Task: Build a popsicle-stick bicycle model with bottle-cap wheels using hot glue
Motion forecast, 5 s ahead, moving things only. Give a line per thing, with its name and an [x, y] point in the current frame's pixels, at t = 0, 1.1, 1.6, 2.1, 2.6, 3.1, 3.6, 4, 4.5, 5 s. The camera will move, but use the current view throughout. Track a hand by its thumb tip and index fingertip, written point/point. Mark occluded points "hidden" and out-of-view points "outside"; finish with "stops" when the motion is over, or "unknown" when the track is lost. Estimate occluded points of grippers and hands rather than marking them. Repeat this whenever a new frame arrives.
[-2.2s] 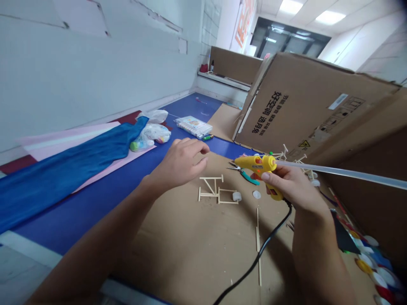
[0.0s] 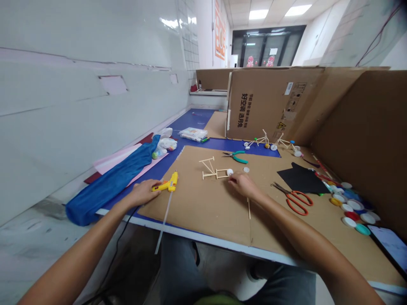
wooden stick bicycle frame with white cap wheel: [214, 170] [212, 166] [219, 160] [227, 162] [229, 164] [230, 164] [230, 164] [230, 165] [232, 167] [232, 168]
left hand: [159, 190]/[161, 184] [201, 205]/[204, 204] [215, 179]/[211, 172] [225, 170]/[219, 158] [226, 171]/[221, 159] [226, 170]/[224, 158] [225, 171]/[222, 159] [225, 171]/[221, 159] [226, 174]/[224, 161] [226, 175]/[224, 161]
right hand: [231, 181]/[229, 182] [220, 174]/[220, 176] [219, 171]/[217, 172] [222, 172]/[218, 173] [222, 172]/[220, 173] [244, 176]/[242, 176] [253, 160]/[252, 160] [252, 162]/[251, 163] [253, 164]/[252, 166] [255, 167]/[254, 167]

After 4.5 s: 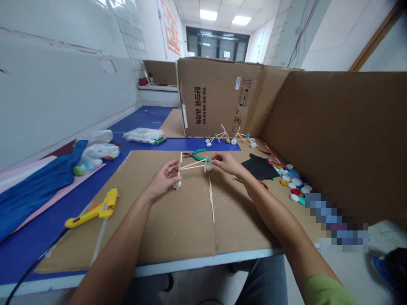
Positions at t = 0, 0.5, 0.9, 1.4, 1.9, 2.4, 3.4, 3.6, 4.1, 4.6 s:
wooden stick bicycle frame with white cap wheel: [189, 169] [190, 170] [190, 170] [189, 171] [189, 170] [189, 170] [187, 173] [190, 175] [190, 178] [192, 179]
left hand: [182, 178]/[179, 163] [182, 179]/[180, 163] [182, 179]/[180, 163] [182, 180]/[180, 163] [181, 179]/[179, 163] [182, 179]/[180, 163] [180, 181]/[179, 163] [181, 183]/[181, 166] [183, 187]/[185, 169] [184, 188]/[186, 169]
right hand: [212, 161]/[212, 163] [215, 164]/[214, 164] [211, 169]/[211, 167] [207, 173]/[207, 173] [206, 171]/[207, 172] [206, 170]/[207, 172] [217, 160]/[219, 163] [217, 165]/[217, 165] [221, 173]/[220, 174] [216, 180]/[214, 178]

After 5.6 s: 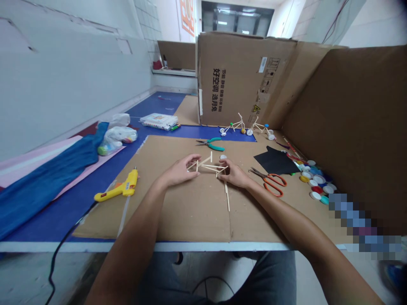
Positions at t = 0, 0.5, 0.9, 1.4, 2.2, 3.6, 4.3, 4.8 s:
left hand: [199, 174]/[202, 158] [199, 174]/[201, 157] [199, 174]/[202, 158] [195, 170]/[193, 149] [193, 180]/[196, 163] stops

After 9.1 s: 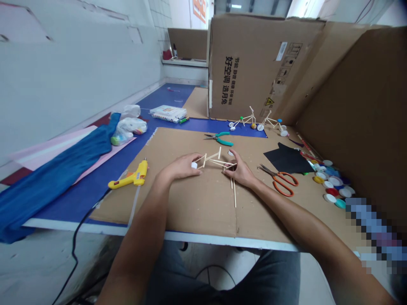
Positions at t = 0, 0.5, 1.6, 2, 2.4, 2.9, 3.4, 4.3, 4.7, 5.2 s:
wooden stick bicycle frame with white cap wheel: [214, 160] [213, 160] [213, 160] [213, 159] [212, 156] [210, 151] [211, 152] stops
left hand: [200, 172]/[204, 159] [200, 172]/[204, 160] [200, 172]/[204, 160] [200, 171]/[204, 158] [200, 168]/[201, 151] [198, 165]/[199, 149] [199, 164]/[199, 149] [200, 166]/[202, 154] [200, 166]/[202, 154] [204, 158]/[199, 144]
right hand: [224, 172]/[228, 150] [224, 173]/[228, 151] [228, 169]/[229, 152] [229, 167]/[230, 152] [229, 163]/[230, 149] [226, 157]/[226, 159] [227, 156]/[230, 149] [231, 163]/[229, 158] stops

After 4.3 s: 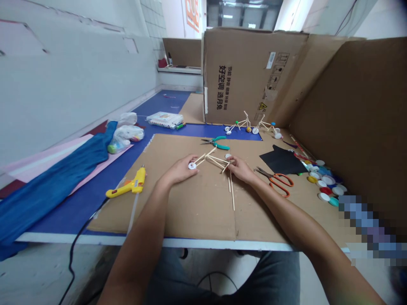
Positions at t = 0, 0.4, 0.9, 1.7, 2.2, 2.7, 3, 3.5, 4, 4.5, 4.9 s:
left hand: [198, 171]/[199, 158] [198, 171]/[199, 159] [202, 163]/[196, 150] [210, 183]/[208, 184] [210, 184]/[208, 185] [210, 183]/[208, 185] [209, 183]/[207, 185] [210, 183]/[208, 185] [209, 183]/[207, 185] [208, 184]/[208, 185] [205, 183]/[207, 182]
right hand: [228, 167]/[226, 162] [228, 167]/[226, 162] [227, 166]/[226, 163] [221, 176]/[221, 173] [220, 178]/[219, 171] stops

